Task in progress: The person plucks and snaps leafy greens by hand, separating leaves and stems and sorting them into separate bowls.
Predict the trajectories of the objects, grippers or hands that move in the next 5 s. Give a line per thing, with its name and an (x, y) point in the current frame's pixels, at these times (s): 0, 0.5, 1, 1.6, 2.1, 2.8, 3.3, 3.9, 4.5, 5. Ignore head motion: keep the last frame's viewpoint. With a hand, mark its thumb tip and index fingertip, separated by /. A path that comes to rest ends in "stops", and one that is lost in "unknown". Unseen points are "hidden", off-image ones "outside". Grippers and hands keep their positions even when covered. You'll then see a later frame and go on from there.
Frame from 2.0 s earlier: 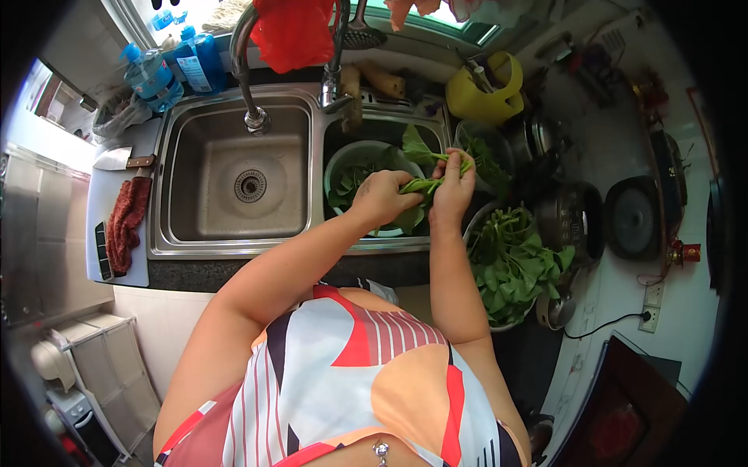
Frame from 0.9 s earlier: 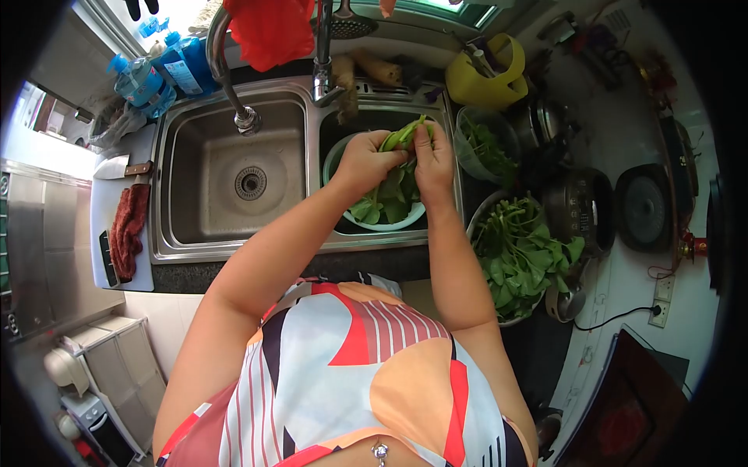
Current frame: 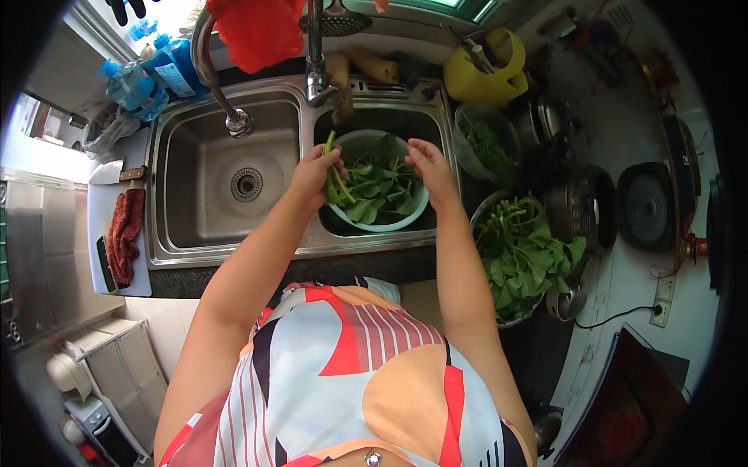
leafy green stalk: (333, 167) (411, 138) hidden hidden hidden hidden hidden hidden hidden hidden
large green leaf: hidden hidden hidden (414, 174) (379, 165) (404, 207) (390, 166) (377, 190) hidden hidden
leafy green stalk: hidden hidden hidden hidden hidden hidden hidden hidden (556, 233) (455, 178)
left hand: (340, 152)/(341, 150) (394, 155)/(391, 143) (338, 187)/(332, 173) (369, 214)/(361, 188) (345, 199)/(342, 167) (384, 171)/(398, 178) (347, 163)/(348, 158) (368, 219)/(371, 200) (377, 204)/(378, 185) (437, 184)/(438, 166)
right hand: (410, 151)/(408, 142) (400, 164)/(406, 150) (428, 185)/(430, 184) (444, 161)/(439, 160) (397, 160)/(397, 159) (437, 182)/(422, 177) (406, 169)/(412, 147) (485, 216)/(487, 210) (542, 239)/(544, 234) (436, 202)/(446, 187)

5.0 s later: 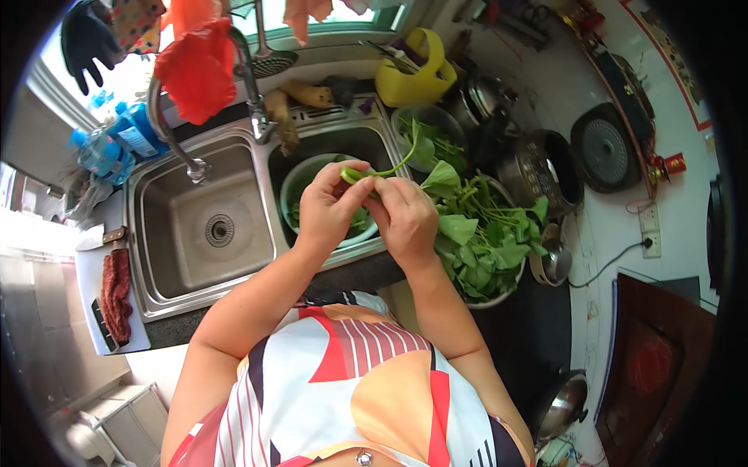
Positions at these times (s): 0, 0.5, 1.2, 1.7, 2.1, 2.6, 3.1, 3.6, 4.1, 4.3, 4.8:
leafy green stalk: (383, 172) (308, 186) (294, 177) (296, 191) (292, 188) (301, 178) (296, 175) (279, 173) (308, 172) (309, 166) (311, 200)
left hand: (368, 181)/(366, 166) (299, 173)/(301, 167) (300, 170)/(303, 161) (293, 172)/(293, 174) (282, 176)/(287, 172) (289, 181)/(292, 172) (298, 169)/(300, 168) (285, 167)/(288, 162) (334, 170)/(328, 172) (333, 155)/(327, 163) (319, 200)/(317, 194)
right hand: (373, 197)/(377, 181) (318, 172)/(315, 167) (293, 189)/(298, 180) (312, 179)/(310, 186) (309, 201)/(306, 198) (317, 174)/(314, 185) (313, 199)/(312, 207) (366, 153)/(359, 155) (363, 149)/(358, 151) (368, 136)/(362, 138) (334, 174)/(333, 170)

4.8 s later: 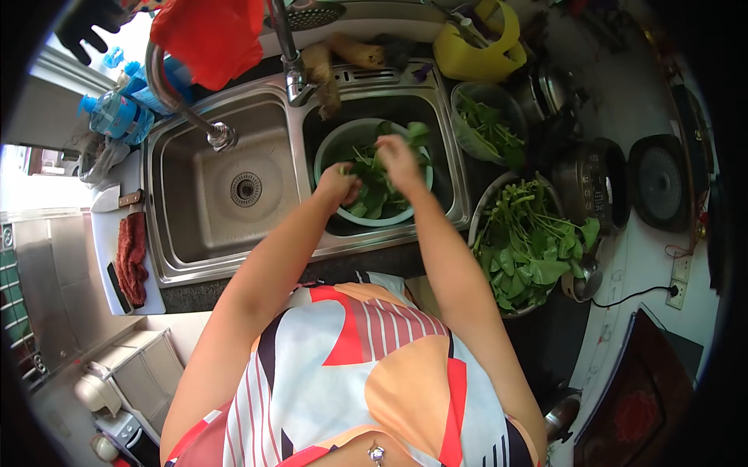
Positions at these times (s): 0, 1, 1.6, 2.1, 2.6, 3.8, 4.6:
leafy green stalk: (348, 173) (375, 207) (388, 209) (395, 209) (477, 183) (361, 172) (325, 182)
leafy green stalk: hidden hidden (564, 235) (564, 229) (518, 215) (400, 179) (360, 188)
left hand: (358, 174)/(356, 166) (400, 202)/(392, 203) (414, 219)/(406, 218) (421, 226)/(419, 215) (509, 185)/(504, 190) (403, 174)/(401, 158) (367, 185)/(371, 174)
right hand: (379, 148)/(378, 143) (511, 255)/(523, 244) (572, 241)/(575, 238) (579, 247)/(577, 234) (564, 254)/(559, 245) (436, 192)/(433, 191) (417, 173)/(416, 180)

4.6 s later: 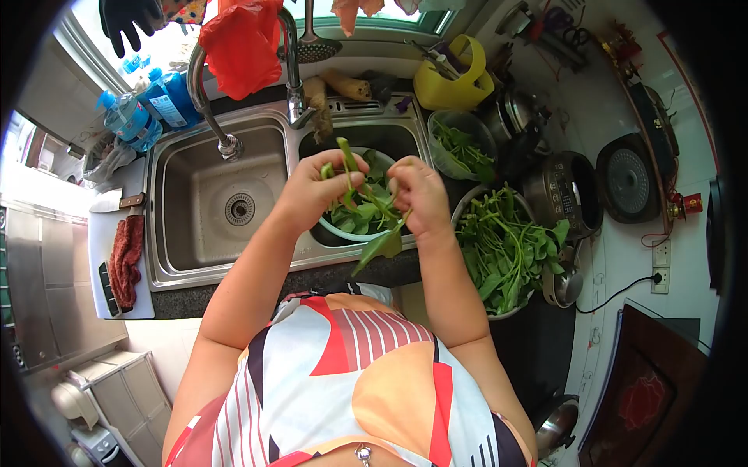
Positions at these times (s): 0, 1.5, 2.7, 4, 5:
leafy green stalk: (353, 181) (369, 184) (324, 199) hidden hidden
green stalk with broad leaves: hidden hidden hidden (470, 213) (365, 179)
left hand: (359, 175)/(362, 169) (361, 180)/(359, 171) (325, 207)/(325, 191) (457, 197)/(460, 166) (379, 129)/(371, 130)
right hand: (399, 170)/(398, 176) (432, 155)/(421, 156) (350, 214)/(348, 212) (479, 195)/(475, 180) (379, 186)/(378, 178)

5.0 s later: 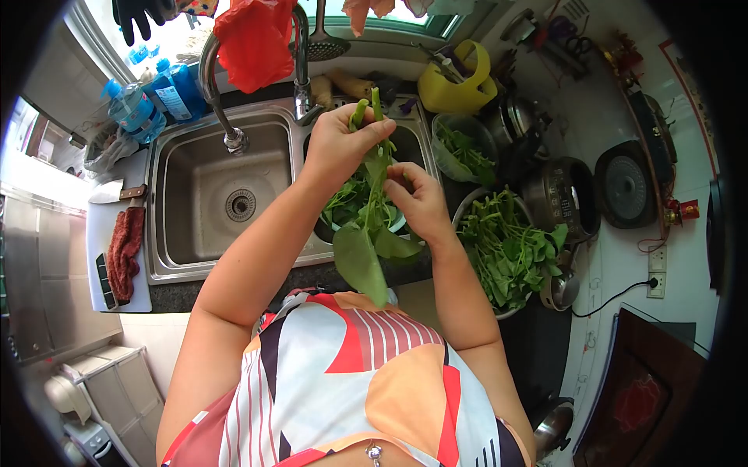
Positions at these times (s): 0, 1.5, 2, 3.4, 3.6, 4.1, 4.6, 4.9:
green stalk with broad leaves: (374, 175) (393, 153) (291, 137) hidden hidden hidden hidden hidden
leafy green stalk: hidden hidden hidden hidden (526, 238) (465, 177) (406, 152) (405, 144)
left hand: (390, 126)/(382, 127) (392, 131)/(385, 132) (282, 99)/(284, 109) (364, 176)/(369, 178) (388, 187)/(391, 186) (479, 175)/(475, 169) (419, 142)/(414, 147) (414, 135)/(414, 139)
right hand: (387, 183)/(386, 176) (398, 168)/(394, 167) (416, 149)/(408, 150) (533, 223)/(535, 224) (525, 240)/(529, 240) (476, 187)/(472, 174) (418, 170)/(417, 161) (423, 155)/(411, 156)

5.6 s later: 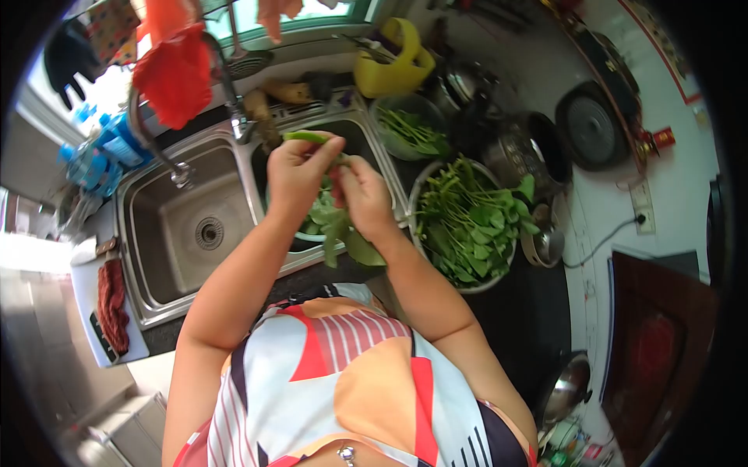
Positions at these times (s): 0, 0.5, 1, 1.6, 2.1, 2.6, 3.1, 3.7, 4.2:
leafy green stalk: (321, 145) (315, 144) (387, 153) (303, 120) (286, 116) (276, 119) (309, 142) (269, 110) (280, 127)
branched leafy green stalk: hidden (470, 186) (441, 150) (326, 153) (314, 152) (312, 164) (316, 157) (295, 144) (305, 144)
left hand: (342, 144)/(340, 145) (328, 148)/(332, 152) (410, 167)/(411, 159) (335, 131)/(324, 137) (314, 124)/(308, 130) (296, 125)/(301, 132) (319, 152)/(320, 151) (283, 117)/(291, 121) (293, 127)/(299, 128)
right hand: (342, 168)/(334, 178) (469, 194)/(472, 187) (441, 176)/(440, 170) (335, 159)/(339, 154) (327, 173)/(329, 170) (384, 147)/(377, 154) (325, 183)/(322, 175) (321, 155)/(315, 159) (329, 152)/(324, 158)

